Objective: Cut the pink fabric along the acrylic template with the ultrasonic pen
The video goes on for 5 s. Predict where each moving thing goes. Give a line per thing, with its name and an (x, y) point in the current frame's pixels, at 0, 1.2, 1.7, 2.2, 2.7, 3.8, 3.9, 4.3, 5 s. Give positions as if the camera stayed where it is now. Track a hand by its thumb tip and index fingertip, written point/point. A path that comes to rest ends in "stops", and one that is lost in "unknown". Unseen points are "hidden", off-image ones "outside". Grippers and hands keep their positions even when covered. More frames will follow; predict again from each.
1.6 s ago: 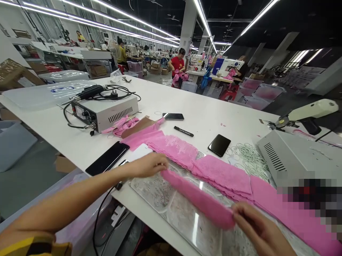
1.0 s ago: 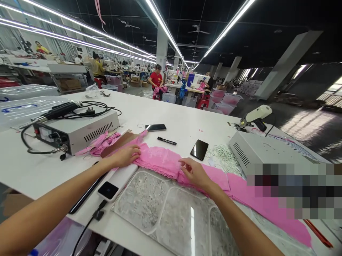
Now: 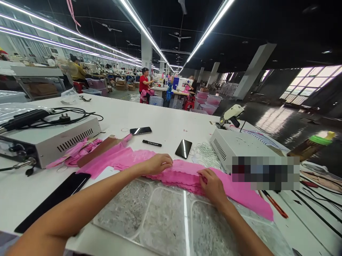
sheer pink lace piece: (184, 171) (171, 220) (168, 222) (172, 219) stops
sheer pink lace piece: hidden hidden hidden (190, 174) (190, 174) (193, 171) (196, 171) (230, 178) (246, 232)
left hand: (172, 165)/(171, 171) (139, 212)/(140, 213) (132, 215)/(135, 212) (168, 180)/(167, 179) (169, 182)/(168, 177) (188, 167)/(188, 167) (197, 176)/(191, 173) (212, 181)/(209, 180) (226, 242)/(233, 229)
right hand: (200, 176)/(195, 175) (190, 244)/(180, 234) (189, 229)/(180, 227) (177, 180)/(178, 181) (179, 177)/(181, 182) (192, 160)/(192, 162) (197, 157)/(198, 160) (247, 167)/(244, 168) (283, 252)/(280, 247)

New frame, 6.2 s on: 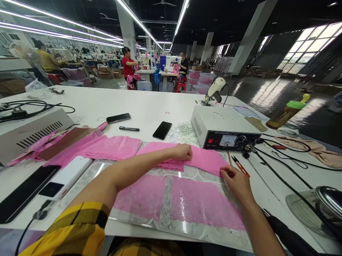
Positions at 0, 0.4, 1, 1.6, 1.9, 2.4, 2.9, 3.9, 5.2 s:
plain pink fabric piece: (207, 160) (207, 160) (207, 159) (209, 160) (203, 191) (203, 201) (201, 202) (194, 199) (133, 197)
plain pink fabric piece: hidden hidden hidden (209, 160) (202, 193) (202, 202) (201, 203) (190, 205) (190, 205)
right hand: (221, 171)/(220, 171) (221, 170)/(220, 171) (221, 169)/(220, 170) (217, 171)/(212, 168) (227, 205)/(218, 199) (228, 220)/(219, 214) (230, 225)/(220, 217) (219, 213)/(215, 206) (168, 196)/(173, 198)

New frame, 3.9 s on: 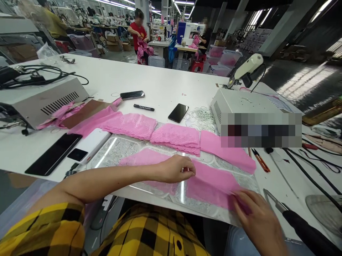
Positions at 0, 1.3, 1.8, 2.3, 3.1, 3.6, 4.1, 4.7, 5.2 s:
plain pink fabric piece: (213, 182) (158, 172) (157, 173) (153, 173) (153, 174) (153, 172) (154, 170) (153, 161) (153, 161)
left hand: (190, 174)/(192, 180) (143, 165)/(152, 159) (142, 163)/(152, 154) (135, 161)/(149, 153) (140, 158)/(140, 160) (139, 155)/(140, 160) (140, 152)/(141, 155) (145, 166)/(148, 160) (167, 179)/(174, 176)
right hand: (233, 196)/(229, 190) (183, 175)/(186, 177) (178, 182)/(182, 185) (172, 189)/(179, 195) (172, 164)/(175, 164) (175, 162)/(176, 166) (175, 161)/(176, 164) (171, 178)/(171, 176) (225, 194)/(222, 189)

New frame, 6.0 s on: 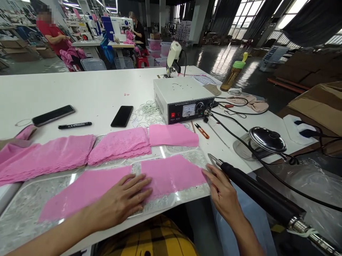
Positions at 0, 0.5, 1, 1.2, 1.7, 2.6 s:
black ultrasonic cutting pen: (259, 196) (259, 196) (258, 195) (263, 191) (281, 190) (276, 194)
left hand: (142, 205)/(155, 190) (158, 195)/(172, 181) (179, 188)/(190, 181) (183, 188)/(196, 183) (182, 189)/(194, 184) (183, 191)/(193, 183)
right hand: (214, 181)/(201, 170) (213, 182)/(201, 169) (228, 185)/(247, 174) (239, 181)/(259, 170) (288, 186)/(276, 166) (279, 198)/(272, 187)

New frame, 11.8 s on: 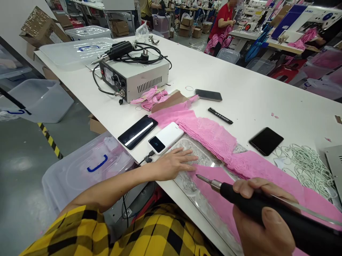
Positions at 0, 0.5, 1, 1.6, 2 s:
black ultrasonic cutting pen: (273, 213) (258, 203) (258, 201) (268, 196) (288, 202)
right hand: (266, 205)/(264, 192) (243, 191)/(243, 182) (244, 191)/(245, 184) (244, 180)/(247, 174) (265, 183)/(270, 178)

